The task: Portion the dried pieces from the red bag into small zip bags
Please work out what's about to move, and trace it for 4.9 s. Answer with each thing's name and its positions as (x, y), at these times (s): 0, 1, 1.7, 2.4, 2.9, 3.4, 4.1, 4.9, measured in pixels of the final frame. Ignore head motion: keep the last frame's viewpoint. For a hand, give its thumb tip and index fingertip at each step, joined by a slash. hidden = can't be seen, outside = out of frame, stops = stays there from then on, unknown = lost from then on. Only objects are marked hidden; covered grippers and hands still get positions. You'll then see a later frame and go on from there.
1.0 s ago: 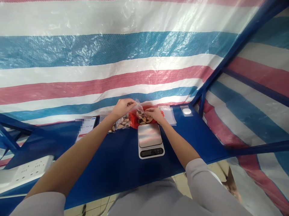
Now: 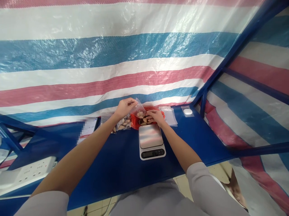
small clear zip bag: (139, 109) (141, 109) (143, 107) (137, 108) (135, 106) (136, 109) (138, 108) (141, 122)
left hand: (138, 103)/(137, 105) (139, 106)/(138, 106) (138, 105)/(138, 107) (131, 104)/(131, 106) (129, 104)/(129, 106) (130, 106)/(130, 108) (132, 107)/(131, 107) (133, 123)/(132, 122)

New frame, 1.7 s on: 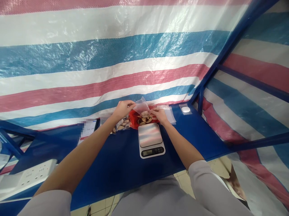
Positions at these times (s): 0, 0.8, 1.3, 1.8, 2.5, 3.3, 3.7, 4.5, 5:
small clear zip bag: (141, 107) (135, 108) (134, 106) (134, 109) (137, 108) (139, 121) (141, 121) (151, 118) (159, 118)
left hand: (136, 105)/(136, 107) (129, 104)/(129, 106) (127, 104)/(128, 106) (128, 106)/(128, 108) (130, 107)/(129, 107) (131, 122)/(131, 122) (136, 125)/(135, 126) (149, 121)/(147, 123) (157, 121)/(155, 123)
right hand: (149, 111)/(149, 111) (144, 112)/(144, 112) unknown

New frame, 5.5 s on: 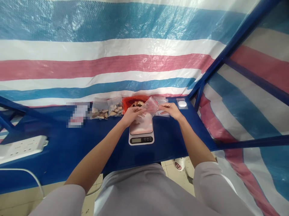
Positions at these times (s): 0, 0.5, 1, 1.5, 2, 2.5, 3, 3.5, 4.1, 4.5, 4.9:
small clear zip bag: (149, 108) (145, 108) (157, 109) (164, 105) (162, 105) stops
left hand: (146, 111)/(144, 112) (142, 111)/(141, 111) (155, 109)/(154, 111) (157, 113)/(158, 111) (165, 121)/(166, 114) (168, 122)/(165, 114) (168, 122)/(165, 114) (168, 121)/(164, 114) (172, 119)/(168, 114) (154, 118)/(152, 113) (125, 122)/(125, 116)
right hand: (159, 108)/(157, 107) (152, 107)/(152, 106) (162, 101)/(161, 100) (169, 96)/(169, 96) (162, 98)/(162, 97) (163, 101)/(161, 99) (162, 106)/(158, 103) (161, 106)/(157, 103) (166, 105)/(162, 103) (163, 116)/(160, 115) (158, 122)/(155, 118)

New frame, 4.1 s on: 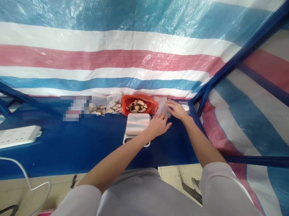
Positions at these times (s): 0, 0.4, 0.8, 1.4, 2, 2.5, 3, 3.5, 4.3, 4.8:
small clear zip bag: (114, 104) (114, 104) (114, 104) (114, 104) (114, 104) (114, 104) (114, 102) (110, 105) (123, 119) (128, 120)
left hand: (171, 123)/(168, 116) (152, 120)/(151, 114) (122, 121)/(123, 114) (116, 125)/(116, 116) (114, 118)/(117, 111) (115, 112)/(120, 104) (115, 108)/(119, 107) (108, 104)/(109, 103) (113, 122)/(114, 118) (116, 118)/(114, 114)
right hand: (167, 107)/(163, 105) (163, 119)/(160, 117) (156, 124)/(154, 120) (153, 124)/(152, 118) (152, 124)/(152, 118) (152, 123)/(151, 118) (152, 123)/(151, 118) (156, 122)/(153, 118) (135, 113)/(135, 106) (134, 114)/(135, 111)

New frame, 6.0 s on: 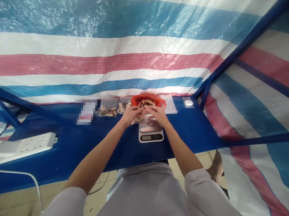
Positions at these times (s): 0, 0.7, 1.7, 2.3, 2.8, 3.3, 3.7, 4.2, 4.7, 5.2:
small clear zip bag: (142, 115) (141, 116) (140, 115) (140, 117) (139, 118) (139, 116) (139, 117) (138, 117) (138, 116) (138, 109)
left hand: (146, 108)/(143, 111) (145, 109)/(143, 111) (144, 109)/(141, 112) (146, 110)/(142, 112) (143, 112)/(142, 114) (138, 112)/(137, 114) (144, 110)/(140, 114) (140, 110)/(136, 113) (135, 111)/(130, 112) (137, 119)/(140, 106)

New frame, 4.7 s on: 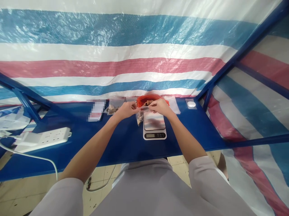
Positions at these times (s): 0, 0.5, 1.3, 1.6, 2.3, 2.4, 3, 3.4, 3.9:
small clear zip bag: (143, 114) (143, 108) (147, 99) (148, 98) (148, 97) stops
left hand: (141, 109)/(136, 110) (142, 117)/(145, 106) (145, 106)/(142, 105) (144, 101)/(143, 98) (146, 97)/(144, 97) (146, 97)/(144, 96) (147, 95)/(145, 94) (146, 92)/(146, 91) (149, 89)/(146, 92)
right hand: (150, 108)/(149, 111) (147, 102)/(146, 103) (152, 97)/(151, 98) (155, 94)/(154, 98) (157, 95)/(155, 96) (157, 96)/(155, 97) (154, 99)/(154, 103) stops

